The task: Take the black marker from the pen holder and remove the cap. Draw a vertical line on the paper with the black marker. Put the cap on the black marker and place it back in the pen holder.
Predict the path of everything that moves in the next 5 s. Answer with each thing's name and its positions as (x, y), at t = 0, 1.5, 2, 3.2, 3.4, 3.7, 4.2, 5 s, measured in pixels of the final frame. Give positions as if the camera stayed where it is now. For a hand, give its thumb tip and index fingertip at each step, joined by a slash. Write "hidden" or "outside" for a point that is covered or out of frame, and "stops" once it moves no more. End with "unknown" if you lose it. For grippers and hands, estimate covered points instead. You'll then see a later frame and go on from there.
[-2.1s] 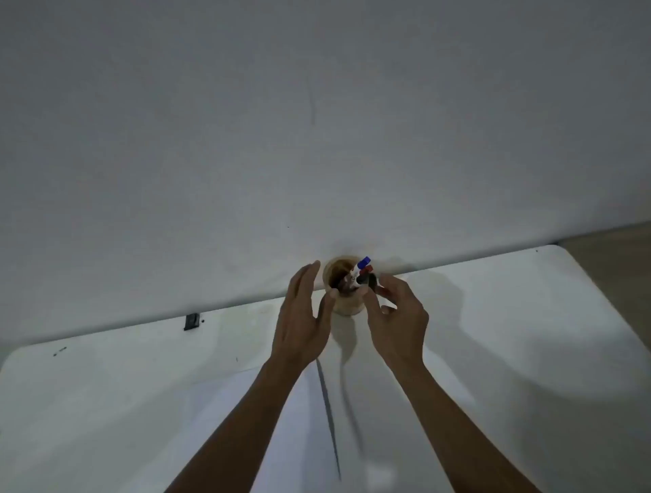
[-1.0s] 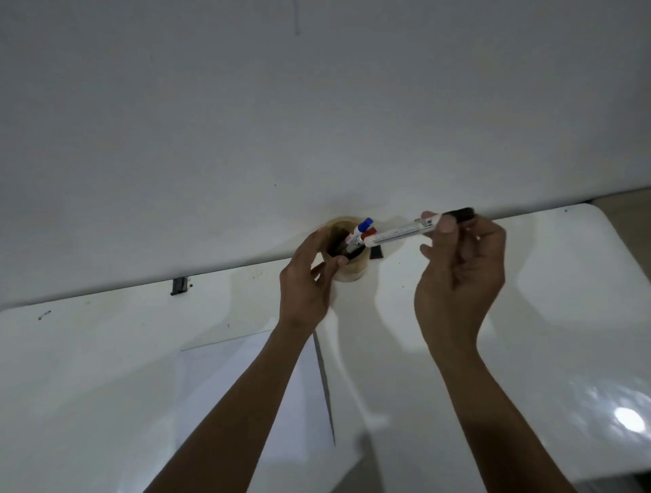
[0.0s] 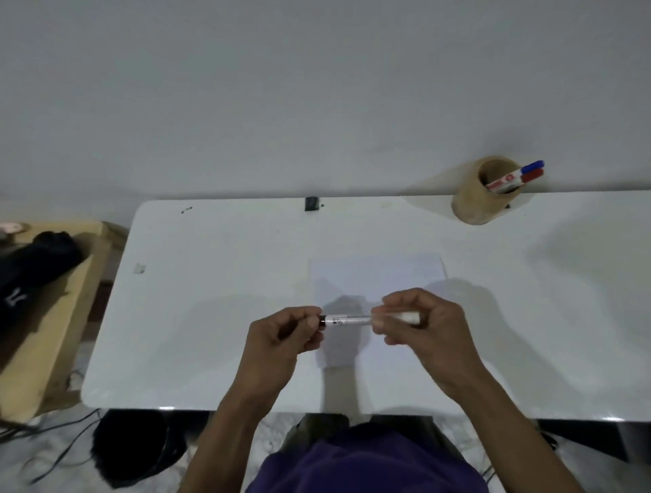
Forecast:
black marker: (364, 319) (389, 264) (361, 256) (355, 260) (355, 260) (354, 259) (373, 241) (378, 243)
black marker cap: (319, 321) (285, 248) (284, 247) (284, 247) (284, 247) (284, 247) (284, 247) (299, 261)
left hand: (314, 323)/(320, 312) (290, 253)/(280, 233) (324, 309)/(314, 282) (323, 312)/(312, 279) (323, 312)/(312, 279) (324, 313)/(312, 280) (292, 265)/(276, 244) (295, 263)/(297, 257)
right hand: (375, 325)/(383, 307) (365, 270)/(376, 263) (333, 263)/(341, 257) (325, 261)/(335, 262) (326, 261)/(335, 262) (325, 261)/(334, 262) (347, 247)/(355, 236) (373, 238)/(368, 237)

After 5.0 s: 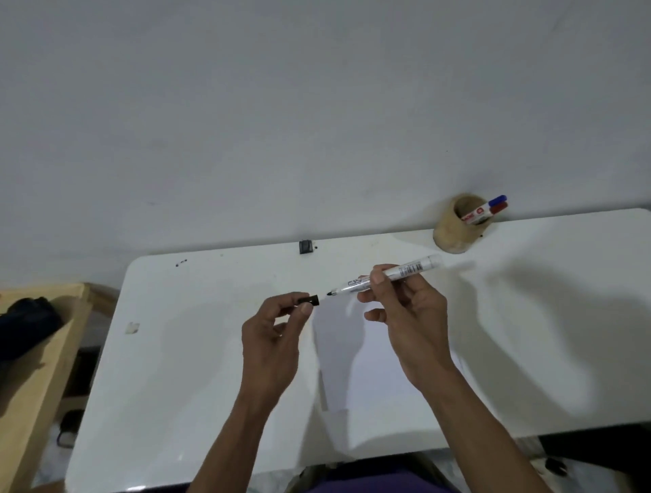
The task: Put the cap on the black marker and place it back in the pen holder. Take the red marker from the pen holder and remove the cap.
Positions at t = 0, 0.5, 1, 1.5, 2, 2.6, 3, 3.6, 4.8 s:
black marker: (384, 276) (405, 288) (423, 287) (505, 237) (503, 185) (475, 208) stops
black marker cap: (309, 301) (355, 304) (374, 288) (516, 201) (529, 165) (489, 197) stops
red marker: (484, 215) (484, 215) (484, 215) (484, 215) (484, 215) (484, 215) (487, 214) (590, 221) (379, 330)
red marker cap: (498, 207) (498, 207) (498, 207) (498, 207) (498, 207) (498, 207) (505, 204) hidden (329, 344)
left hand: (306, 304)/(308, 298) (349, 307)/(356, 300) (369, 288)/(378, 287) (499, 204)/(489, 202) (494, 227)/(452, 195) (493, 224)/(470, 191) (492, 222)/(485, 187) (469, 235)/(446, 201) (325, 346)/(330, 344)
right hand: (380, 273)/(374, 272) (402, 286)/(394, 283) (457, 281)/(457, 281) (509, 246)/(536, 181) (519, 173)/(537, 151) (504, 183)/(504, 180) (494, 209)/(502, 209) (591, 169)/(598, 169) (365, 334)/(360, 328)

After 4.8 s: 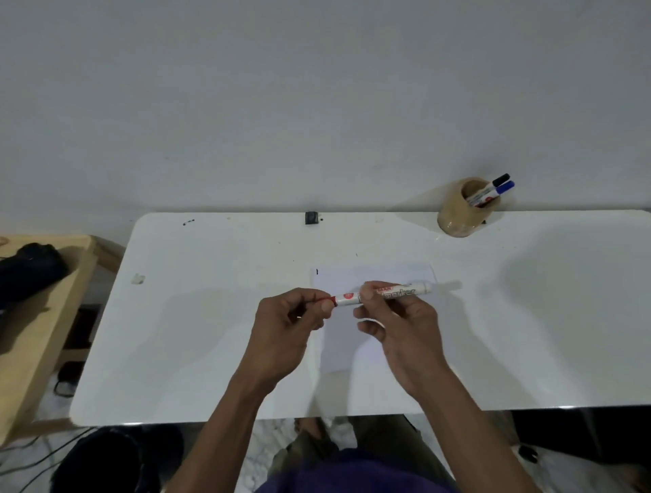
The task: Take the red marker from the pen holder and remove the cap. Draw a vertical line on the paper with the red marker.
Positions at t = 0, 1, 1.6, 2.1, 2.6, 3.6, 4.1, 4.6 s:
red marker: (378, 293) (393, 268) (362, 270) (357, 267) (355, 266) (355, 268) (383, 243) (390, 250)
red marker cap: (330, 302) hidden (293, 252) (293, 252) (293, 252) (293, 252) (293, 252) (299, 258)
left hand: (326, 304)/(331, 303) (293, 257)/(290, 258) (319, 304)/(307, 285) (319, 312)/(310, 285) (319, 312)/(309, 284) (319, 313)/(310, 284) (298, 265)/(287, 248) (287, 253)/(285, 260)
right hand: (366, 293)/(360, 290) (377, 266)/(374, 268) (336, 270)/(342, 266) (330, 267)/(339, 268) (328, 265)/(337, 267) (329, 271)/(339, 272) (357, 250)/(364, 239) (369, 250)/(373, 245)

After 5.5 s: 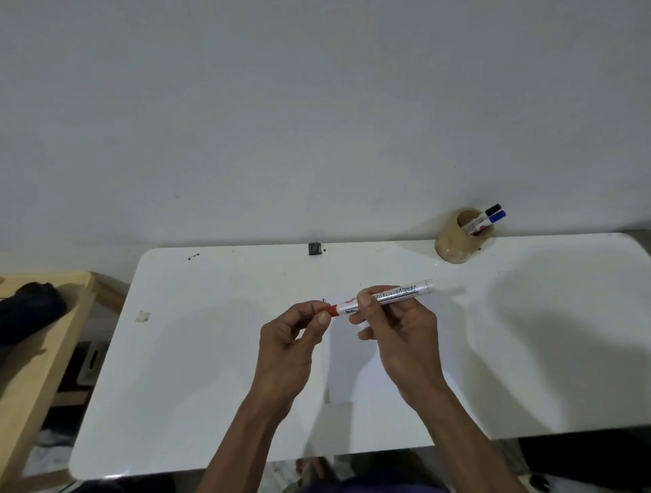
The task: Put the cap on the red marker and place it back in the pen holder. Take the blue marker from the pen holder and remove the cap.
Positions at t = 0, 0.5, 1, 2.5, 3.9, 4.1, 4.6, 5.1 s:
red marker: (379, 298) (421, 292) (519, 241) (480, 224) stops
red marker cap: (331, 310) (379, 278) (544, 208) (496, 215) stops
blue marker: (484, 224) (484, 224) (484, 224) (481, 230) (381, 326) (375, 326) (389, 298) (399, 284)
blue marker cap: (497, 215) (497, 215) (497, 215) (501, 220) (345, 312) (330, 324) (329, 311) (297, 285)
left hand: (325, 314)/(332, 309) (375, 282)/(379, 274) (490, 233)/(478, 216) (489, 233)/(485, 201) (335, 299)/(341, 305) (328, 326)/(332, 324) (320, 308)/(328, 318) (295, 287)/(294, 288)
right hand: (365, 295)/(360, 296) (443, 293)/(448, 291) (521, 244)/(562, 189) (497, 219)/(503, 222) (389, 344)/(394, 330) (387, 330)/(398, 309) (373, 295)/(369, 298) (380, 282)/(381, 282)

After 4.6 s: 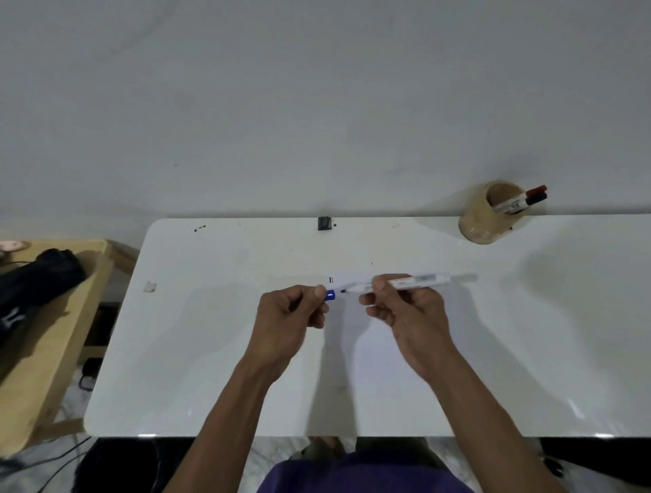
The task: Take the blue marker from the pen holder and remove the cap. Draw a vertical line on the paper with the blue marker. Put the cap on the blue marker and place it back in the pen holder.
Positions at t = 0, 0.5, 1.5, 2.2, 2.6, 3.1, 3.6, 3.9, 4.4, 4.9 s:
blue marker: (397, 284) (412, 264) (371, 275) (371, 278) (372, 280) (377, 265) (394, 253) (404, 253) (382, 266) (373, 302)
blue marker cap: (330, 295) (302, 262) (303, 262) (303, 262) (303, 262) (303, 262) (303, 263) (297, 266) (314, 281) (320, 310)
left hand: (320, 290)/(328, 302) (300, 264)/(300, 265) (335, 323)/(328, 296) (336, 320)/(327, 293) (336, 320)/(327, 293) (338, 320)/(328, 294) (306, 263)/(302, 249) (299, 267)/(299, 271) (307, 287)/(314, 281) (314, 317)/(325, 313)
right hand: (378, 281)/(373, 283) (390, 265)/(390, 265) (343, 276)/(351, 276) (344, 277)/(355, 281) (345, 283)/(355, 284) (349, 269)/(361, 265) (370, 259)/(373, 244) (390, 255)/(396, 250) (374, 264)/(371, 262) (361, 301)/(358, 298)

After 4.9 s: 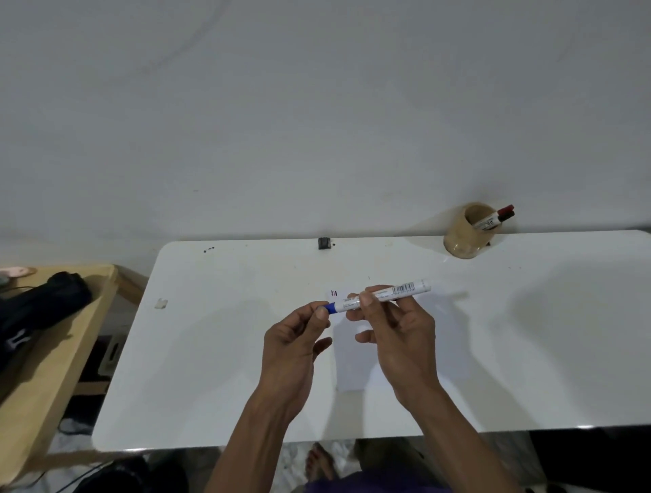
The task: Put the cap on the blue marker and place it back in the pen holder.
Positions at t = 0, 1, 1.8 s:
blue marker: (376, 297) (539, 217) (495, 208)
blue marker cap: (330, 308) (553, 191) (508, 200)
left hand: (325, 313)/(334, 309) (486, 226)/(468, 213) (495, 228)/(493, 193)
right hand: (367, 295)/(364, 293) (532, 226)/(568, 177) (507, 199)/(513, 197)

